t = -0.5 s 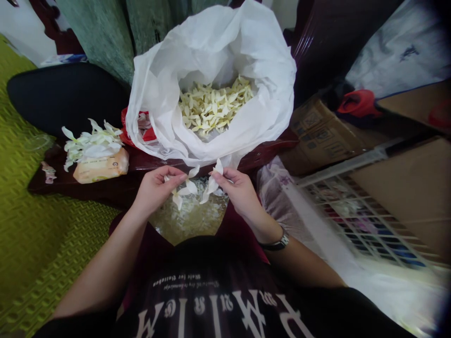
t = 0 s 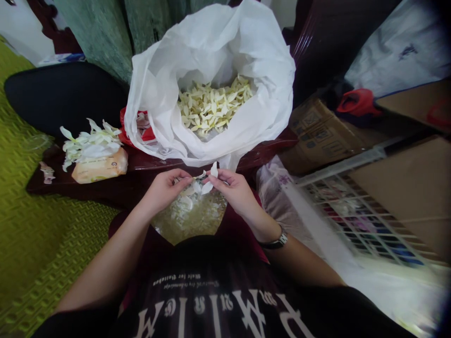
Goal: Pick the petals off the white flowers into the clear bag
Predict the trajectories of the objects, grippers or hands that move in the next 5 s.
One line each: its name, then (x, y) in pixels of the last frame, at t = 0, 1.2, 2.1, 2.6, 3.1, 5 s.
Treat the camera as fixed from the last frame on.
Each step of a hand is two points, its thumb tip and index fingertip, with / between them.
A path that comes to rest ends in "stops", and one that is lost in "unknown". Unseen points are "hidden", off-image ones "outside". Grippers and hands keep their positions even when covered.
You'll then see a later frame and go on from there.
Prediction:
layered white flower with yellow center: hidden hidden hidden hidden (211, 133) (233, 181)
left hand: (194, 180)/(192, 182) (178, 135)/(190, 131) (196, 124)/(193, 121) (199, 124)/(195, 123) (198, 141)/(208, 141) (199, 126)/(199, 126)
right hand: (208, 177)/(206, 177) (211, 183)/(207, 178) (231, 173)/(222, 167) (227, 172)/(218, 166) (223, 151)/(210, 143) (234, 168)/(219, 175)

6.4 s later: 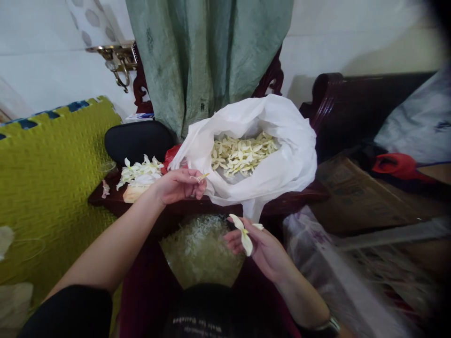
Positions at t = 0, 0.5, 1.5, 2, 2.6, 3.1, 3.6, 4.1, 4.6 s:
layered white flower with yellow center: (245, 232) (245, 234) (219, 215) (220, 211) hidden hidden hidden (225, 205) (218, 200)
left hand: (201, 184)/(199, 185) (167, 186)/(163, 191) (224, 226)/(218, 198) (227, 196)/(221, 207) (232, 200)/(235, 174) (237, 192)/(238, 164) (236, 186)/(239, 161) (229, 189)/(229, 180) (220, 197)/(216, 196)
right hand: (242, 218)/(229, 220) (240, 220)/(229, 222) (223, 202)/(212, 201) (233, 197)/(214, 195) (235, 194)/(223, 181) (238, 188)/(228, 173) (242, 191)/(232, 173) (223, 193)/(228, 179) (226, 197)/(231, 181)

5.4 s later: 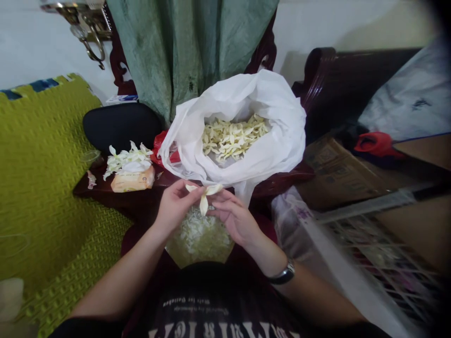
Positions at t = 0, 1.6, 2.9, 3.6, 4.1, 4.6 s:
layered white flower with yellow center: (204, 194) (227, 198) (213, 195) (211, 199) (208, 199) (205, 200)
left hand: (206, 190)/(200, 191) (162, 144)/(164, 140) (214, 188)/(212, 188) (217, 192)/(210, 197) (217, 192)/(211, 195) (219, 196)/(203, 196)
right hand: (212, 200)/(209, 190) (227, 195)/(221, 194) (214, 196)/(220, 193) (212, 198)/(218, 194) (210, 199)/(213, 196) (211, 199)/(211, 195)

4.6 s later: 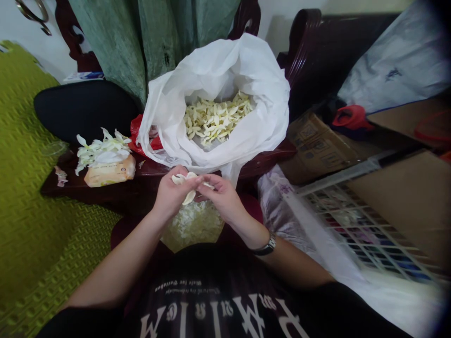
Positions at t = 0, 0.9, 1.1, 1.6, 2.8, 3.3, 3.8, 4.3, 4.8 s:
layered white flower with yellow center: (189, 187) (187, 194) (187, 194) (172, 192) (162, 191) (184, 190) (182, 186) (176, 190) (174, 189)
left hand: (202, 181)/(187, 183) (201, 196)/(190, 191) (199, 198)/(189, 193) (185, 189)/(175, 189) (179, 176)/(163, 181) (195, 168)/(193, 183) (196, 179)/(192, 178) (190, 172)/(190, 175) (183, 161)/(189, 170)
right hand: (195, 185)/(195, 181) (198, 187)/(199, 188) (200, 189)/(199, 190) (213, 186)/(212, 189) (222, 168)/(221, 171) (184, 193)/(189, 188) (194, 182)/(198, 182) (211, 172)/(215, 174) (206, 185)/(210, 167)

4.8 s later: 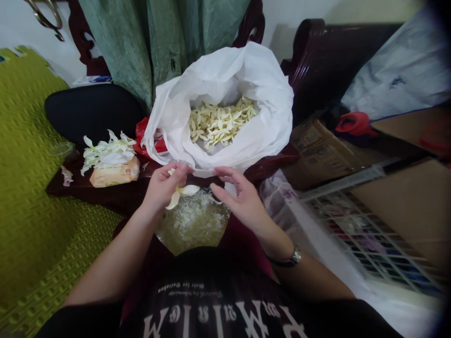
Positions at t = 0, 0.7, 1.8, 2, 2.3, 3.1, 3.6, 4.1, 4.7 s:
layered white flower with yellow center: (178, 192) (187, 194) (179, 199) (177, 198) (176, 196) (172, 194) (201, 188) (196, 188) (185, 182)
left hand: (188, 164)/(194, 173) (205, 183)/(201, 181) (198, 190)/(185, 196) (193, 188)/(177, 197) (192, 178)/(180, 190) (188, 175)/(187, 176) (205, 178)/(203, 166) (203, 185)/(193, 187) (192, 177)/(183, 178)
right hand: (210, 188)/(214, 171) (205, 185)/(203, 185) (227, 173)/(226, 176) (239, 168)/(238, 173) (220, 186)/(218, 176) (222, 183)/(221, 185) (204, 183)/(207, 186) (202, 188)/(202, 184) (241, 167)/(240, 173)

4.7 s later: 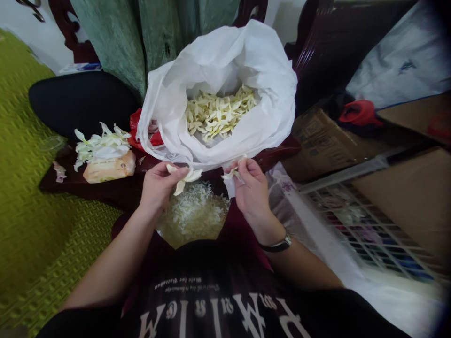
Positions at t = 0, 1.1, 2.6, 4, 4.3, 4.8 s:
layered white flower with yellow center: (182, 177) (195, 180) (199, 182) (186, 189) (181, 182) (190, 184)
left hand: (189, 171)/(179, 172) (196, 173)/(196, 171) (203, 178)/(200, 181) (200, 190)/(188, 189) (190, 177)/(181, 178) (198, 177)/(195, 174)
right hand: (241, 160)/(239, 166) (207, 180)/(202, 177) (201, 180)/(202, 181) (217, 168)/(218, 177) (222, 172)/(222, 177) (208, 177)/(208, 181)

